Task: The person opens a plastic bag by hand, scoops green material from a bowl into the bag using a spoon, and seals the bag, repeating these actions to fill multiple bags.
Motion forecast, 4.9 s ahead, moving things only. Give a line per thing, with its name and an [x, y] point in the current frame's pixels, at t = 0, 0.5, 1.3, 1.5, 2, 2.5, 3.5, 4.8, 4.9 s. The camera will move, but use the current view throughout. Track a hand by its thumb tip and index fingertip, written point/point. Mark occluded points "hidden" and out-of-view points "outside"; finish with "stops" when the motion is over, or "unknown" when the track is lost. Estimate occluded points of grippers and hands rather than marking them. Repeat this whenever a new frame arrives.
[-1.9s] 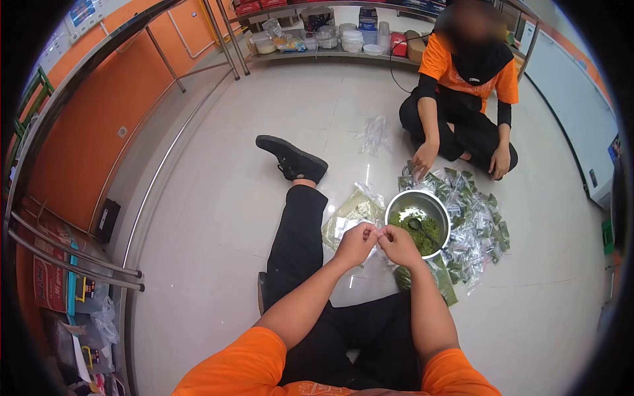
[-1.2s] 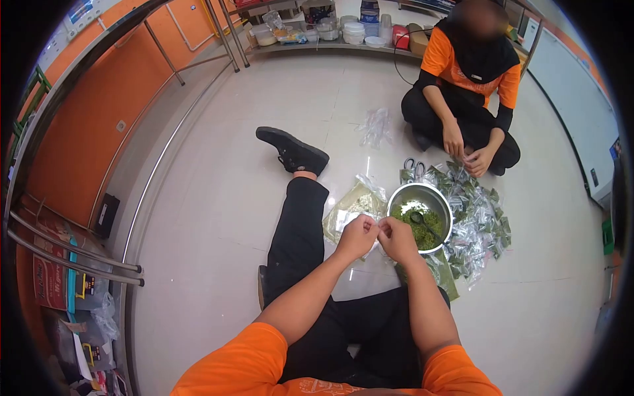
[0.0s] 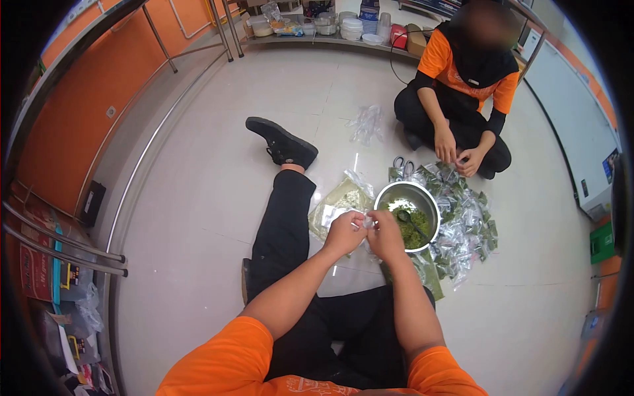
black long-handled spoon: [415, 227] [415, 227] [415, 227] [415, 227] [415, 227] [415, 227] [400, 222] [445, 210] [445, 210]
small clear plastic bag: [365, 222] [364, 222] [371, 229] [371, 233] [371, 233] [361, 225] [376, 240] [407, 203] [411, 203]
left hand: [366, 229]/[363, 218] [359, 230]/[358, 214] [370, 243]/[375, 212] [370, 249]/[374, 215] [370, 240]/[368, 228] [361, 232]/[356, 220] [376, 248]/[373, 236] [414, 212]/[404, 200] [415, 214]/[407, 200]
right hand: [373, 226]/[372, 215] [374, 228]/[372, 217] [379, 226]/[380, 218] [372, 231]/[376, 223] [375, 231]/[380, 228] [431, 223]/[438, 219] [412, 225]/[410, 223] [473, 222]/[464, 221] [471, 220]/[463, 219]

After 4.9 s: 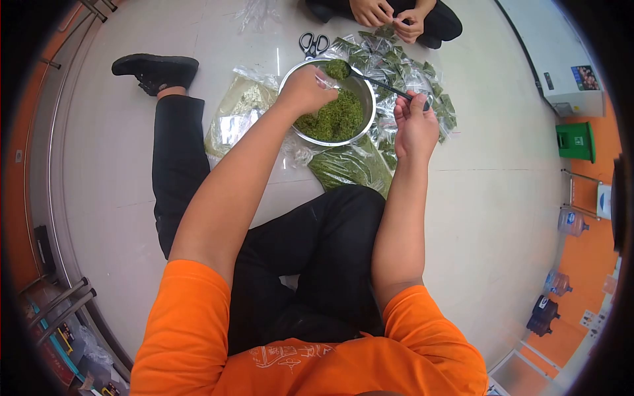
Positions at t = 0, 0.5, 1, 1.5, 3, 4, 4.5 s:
black long-handled spoon: [376, 84] [368, 82] [377, 84] [352, 108] [342, 111] stops
small clear plastic bag: [326, 83] [324, 75] [323, 80] [248, 75] hidden hidden hidden
left hand: [334, 96]/[319, 80] [338, 86]/[319, 71] [341, 83]/[327, 74] [255, 81]/[230, 67] [246, 121]/[243, 119] [257, 132]/[253, 125] [258, 127]/[250, 117]
right hand: [420, 95]/[407, 94] [397, 91]/[392, 87] [413, 92]/[404, 89] [378, 112]/[377, 113] [247, 135]/[254, 125] [266, 125]/[275, 127] [269, 124]/[269, 106]

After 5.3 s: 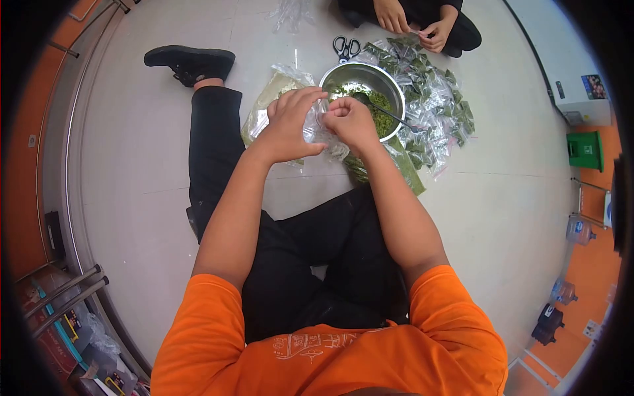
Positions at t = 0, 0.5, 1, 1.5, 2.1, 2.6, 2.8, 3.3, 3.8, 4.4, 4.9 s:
black long-handled spoon: [384, 113] [384, 113] [384, 113] [385, 110] [381, 106] [367, 111] [362, 122] [383, 115] [423, 102] [415, 109] [410, 113]
small clear plastic bag: [316, 122] [319, 131] [330, 139] [306, 114] [304, 115] [304, 118] [307, 118] [319, 111] [369, 92] [371, 85] [364, 90]
left hand: [321, 141]/[323, 97] [322, 146]/[320, 122] [333, 150]/[328, 126] [306, 127]/[296, 110] [302, 126]/[292, 109] [301, 127]/[292, 111] [303, 128]/[296, 111] [328, 119]/[317, 105] [379, 102]/[365, 87] [386, 95]/[371, 77] [378, 94]/[367, 72]
right hand: [322, 118]/[329, 110] [323, 135]/[331, 126] [327, 138]/[335, 134] [403, 115]/[408, 115] [397, 114]/[396, 110] [383, 115]/[382, 113] [380, 122]/[378, 123] [415, 123]/[407, 123] [459, 121]/[449, 118] [437, 132]/[433, 126] [434, 135]/[431, 127]

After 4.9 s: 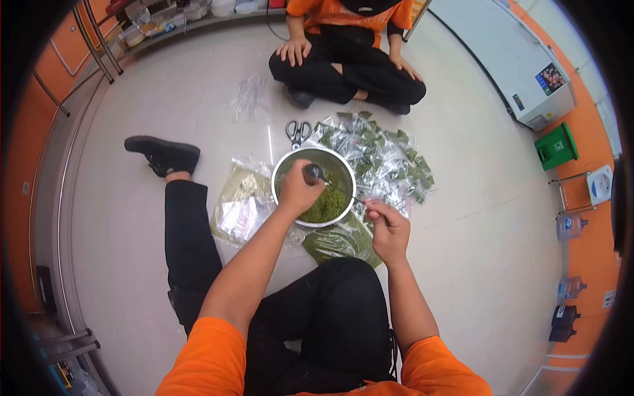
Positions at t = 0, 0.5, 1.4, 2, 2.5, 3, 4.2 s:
black long-handled spoon: [349, 195] [358, 189] [324, 193] [302, 197] stops
small clear plastic bag: [313, 175] [310, 175] [251, 162] stops
small clear plastic bag: hidden hidden hidden [236, 214] [252, 204] [256, 203] [248, 206]
left hand: [322, 179]/[310, 160] [319, 183]/[306, 166] [242, 239]/[230, 224] [215, 213]/[212, 202] [244, 204]/[244, 201] [252, 202]/[248, 198] [244, 205]/[242, 209]
right hand: [375, 210]/[369, 204] [386, 204]/[383, 198] [271, 151]/[274, 148] [249, 218]/[249, 209] [257, 209]/[260, 198] [258, 201]/[262, 201] [251, 199]/[256, 201]

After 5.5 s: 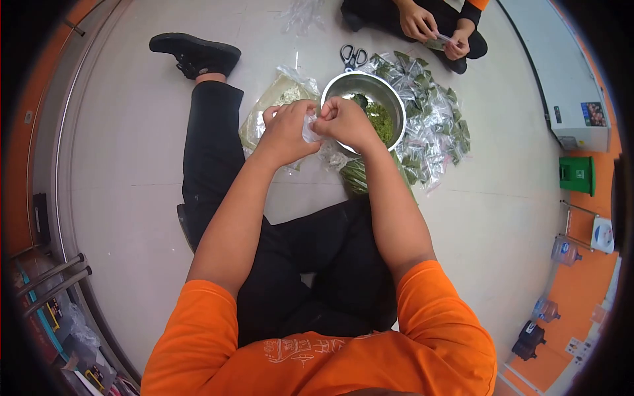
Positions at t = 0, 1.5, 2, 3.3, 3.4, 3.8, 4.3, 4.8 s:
black long-handled spoon: [365, 107] [362, 121] [355, 137] [427, 124] [430, 127] [425, 126] [404, 134] [385, 142]
small clear plastic bag: [312, 127] [316, 135] [316, 138] [383, 105] [387, 103] [387, 100] [320, 69] [308, 78]
left hand: [318, 145]/[314, 108] [318, 143]/[310, 130] [319, 144]/[311, 130] [390, 119]/[374, 100] [394, 117]/[376, 95] [397, 113]/[384, 98] [334, 72]/[310, 57] [276, 137]/[267, 129]
right hand: [314, 128]/[324, 120] [379, 127]/[376, 122] [376, 139]/[371, 137] [457, 148]/[450, 140] [456, 149]/[450, 141] [450, 154]/[445, 145] [432, 154]/[426, 148] [414, 152]/[429, 146]

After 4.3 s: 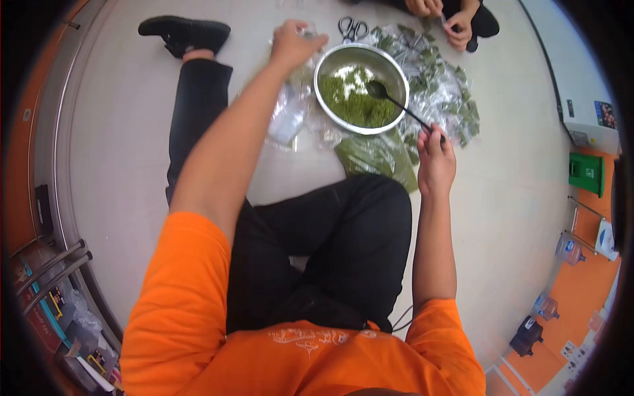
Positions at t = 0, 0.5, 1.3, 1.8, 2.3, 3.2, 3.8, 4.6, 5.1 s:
black long-handled spoon: [405, 110] [383, 118] stops
small clear plastic bag: [312, 40] [300, 50] [300, 50] [300, 50] [300, 50] hidden hidden hidden hidden
small clear plastic bag: hidden hidden [305, 100] [299, 94] [297, 97] [289, 92] [300, 100] [295, 88] [300, 103]
left hand: [327, 42]/[301, 28] [266, 113]/[258, 104] [290, 98]/[294, 97] [298, 94]/[296, 95] [292, 96]/[293, 97] [290, 98]/[274, 95] [302, 106]/[294, 90] [275, 68]/[279, 66] [309, 116]/[302, 82]
right hand: [436, 134]/[430, 127] [415, 130]/[433, 124] [316, 96]/[318, 97] [298, 96]/[303, 95] [299, 100]/[300, 98] [302, 98]/[302, 92] [308, 110]/[307, 95] [310, 80]/[312, 76] [303, 97]/[297, 88]

